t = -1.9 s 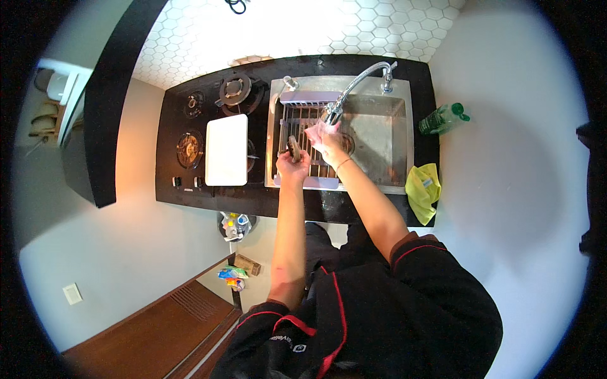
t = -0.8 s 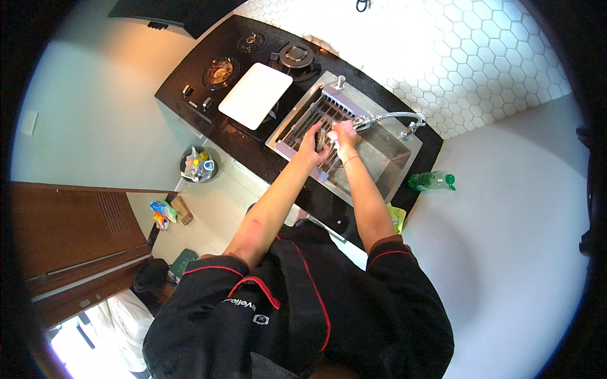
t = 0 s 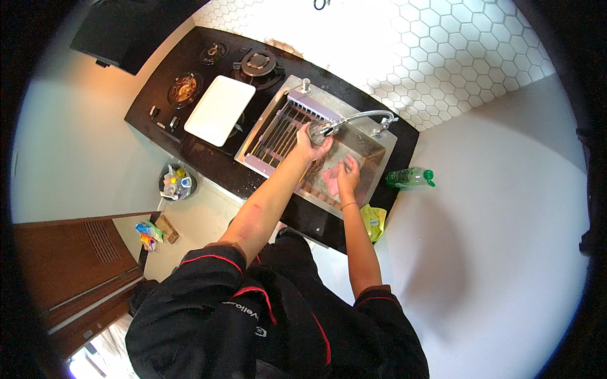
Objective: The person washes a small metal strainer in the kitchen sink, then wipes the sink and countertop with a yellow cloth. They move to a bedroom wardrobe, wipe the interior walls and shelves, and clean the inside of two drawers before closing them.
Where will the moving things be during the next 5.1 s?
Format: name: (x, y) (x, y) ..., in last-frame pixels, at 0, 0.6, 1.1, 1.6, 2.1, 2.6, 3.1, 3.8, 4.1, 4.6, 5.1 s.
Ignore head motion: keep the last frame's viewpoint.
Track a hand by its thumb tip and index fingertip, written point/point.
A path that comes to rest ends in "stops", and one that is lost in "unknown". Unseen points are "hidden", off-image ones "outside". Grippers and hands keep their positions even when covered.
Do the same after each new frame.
small round metal strainer: (317, 135) (316, 144) (304, 153) (290, 157) (290, 151) (292, 156) (289, 154) (289, 156) (289, 157) (296, 155) (312, 142)
pink sponge: (330, 178) (328, 177) (326, 176) (340, 151) (312, 135) (314, 137) (315, 138) (316, 140) (312, 135) (307, 138) (295, 133)
left hand: (305, 119)/(323, 124) (314, 129)/(319, 127) (295, 139)/(305, 146) (283, 144)/(293, 149) (281, 139)/(291, 143) (282, 142)/(291, 146) (278, 141)/(290, 144) (279, 144)/(290, 146) (280, 144)/(289, 147) (290, 137)/(294, 146) (304, 123)/(314, 133)
right hand: (340, 160)/(346, 155) (316, 126)/(315, 125) (322, 183)/(333, 165) (333, 155)/(337, 148) (320, 122)/(316, 126) (319, 122)/(316, 129) (319, 124)/(315, 129) (320, 125)/(319, 131) (313, 124)/(316, 126) (310, 121)/(304, 133) (321, 147)/(323, 142)

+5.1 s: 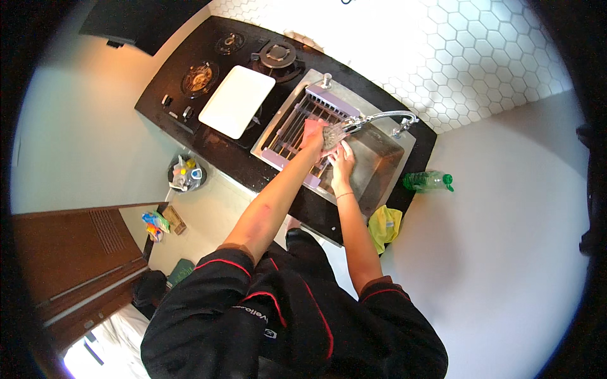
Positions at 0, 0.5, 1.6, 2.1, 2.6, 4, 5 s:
small round metal strainer: (330, 138) hidden (313, 162) stops
pink sponge: (313, 129) (330, 132) (319, 137) stops
purple and metal drying rack: (303, 133) (303, 133) (303, 133) (303, 133) (303, 133) (308, 134) (325, 150)
left hand: (322, 119)/(332, 129) (316, 126)/(326, 126) (340, 149)/(328, 137) (342, 149)/(333, 141) (347, 167)/(343, 160) (311, 172)/(301, 164) (326, 186)/(316, 176)
right hand: (339, 144)/(341, 139) (320, 130)/(323, 126) (412, 121)/(414, 123) (407, 121)/(423, 113) (413, 114)/(411, 119) (346, 126)/(348, 104) (342, 109)/(350, 95)

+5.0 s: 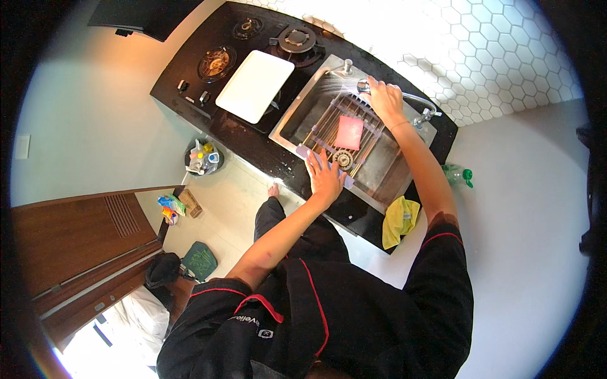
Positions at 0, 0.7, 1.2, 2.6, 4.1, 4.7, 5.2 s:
flexible chrome faucet: (404, 96) (405, 107) (405, 109) (414, 137) (424, 132) stops
left hand: (345, 173)/(335, 163) (345, 175)/(335, 163) (347, 175)/(331, 158) (354, 178)/(350, 160) (355, 179)/(349, 163) stops
right hand: (363, 96)/(372, 82) (365, 120)/(366, 102) (367, 123)/(366, 104) (394, 173)/(383, 161) (404, 147)/(405, 147) (398, 138)/(399, 138) (396, 146)/(397, 146)

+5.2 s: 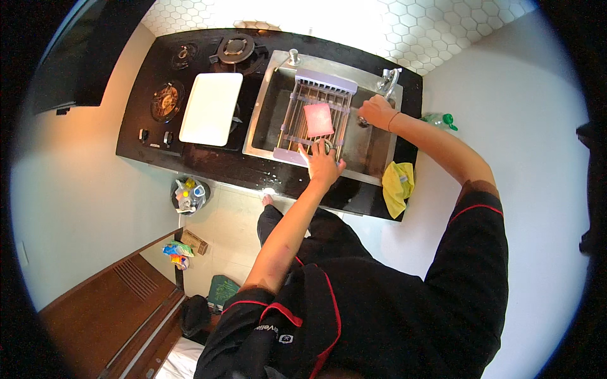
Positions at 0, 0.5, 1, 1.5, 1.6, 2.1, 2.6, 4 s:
purple and metal drying rack: (314, 118) (315, 120) (315, 120) (314, 119) (314, 120) (300, 115) (302, 114) (315, 107)
flexible chrome faucet: (387, 93) (374, 87) (368, 82) (371, 88) (376, 89) (383, 94) (373, 82) (374, 83)
left hand: (342, 161)/(331, 150) (334, 148)/(317, 124) (331, 134)/(322, 110) (334, 167)/(324, 130) (329, 173)/(321, 134) (305, 151)/(294, 127) (305, 146)/(295, 126) (294, 144)/(289, 137)
right hand: (369, 115)/(369, 115) (350, 110)/(338, 100) (340, 97)/(333, 87) (343, 105)/(345, 105) (352, 113)/(357, 113) (364, 120)/(367, 120) (340, 98)/(339, 98) (338, 111)/(336, 113)

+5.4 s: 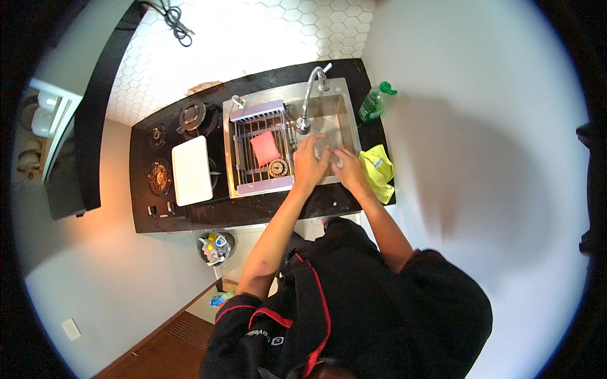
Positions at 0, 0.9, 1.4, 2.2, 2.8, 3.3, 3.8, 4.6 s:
flexible chrome faucet: (309, 89) (314, 78) (313, 93) stops
yellow cloth: (377, 171) (374, 165) (342, 92) (355, 83) (362, 159) (286, 207) (235, 205) (284, 187)
left hand: (326, 148)/(320, 136) (332, 82)/(328, 72) (319, 79)/(319, 65) (257, 254)/(252, 246) (255, 234)/(250, 224) (244, 239)/(242, 228) (234, 273)/(231, 265) (225, 277)/(224, 269)
right hand: (333, 164)/(333, 152) (366, 177)/(369, 166) (352, 96)/(355, 85) (346, 85)/(349, 74) (360, 171)/(353, 160) (287, 222)/(271, 219) (242, 215)/(225, 218) (285, 198)/(270, 193)

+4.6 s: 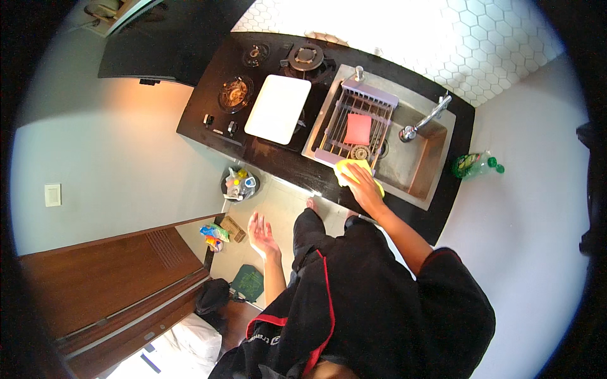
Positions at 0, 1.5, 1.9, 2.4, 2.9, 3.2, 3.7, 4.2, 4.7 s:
flexible chrome faucet: (430, 117) (430, 117) (430, 117) (430, 117) (416, 107) (416, 111) (418, 112) (426, 113) (426, 113)
yellow cloth: (357, 174) (320, 173) (352, 132) (390, 153) (382, 153) (386, 153) (386, 150) (391, 150) (391, 144)
left hand: (251, 223)/(252, 214) (263, 232)/(266, 225) (272, 221)/(275, 213) (423, 123)/(426, 110) (441, 93)/(440, 94) (440, 96)/(441, 92) (444, 104)/(443, 101) (336, 147)/(341, 142) (273, 204)/(279, 196)
right hand: (351, 184)/(341, 172) (316, 180)/(315, 176) (366, 125)/(348, 127) (402, 151)/(395, 143) (394, 149)/(385, 144) (396, 148)/(391, 142) (394, 143)/(394, 140) (395, 142)/(393, 138) (400, 139)/(393, 138)

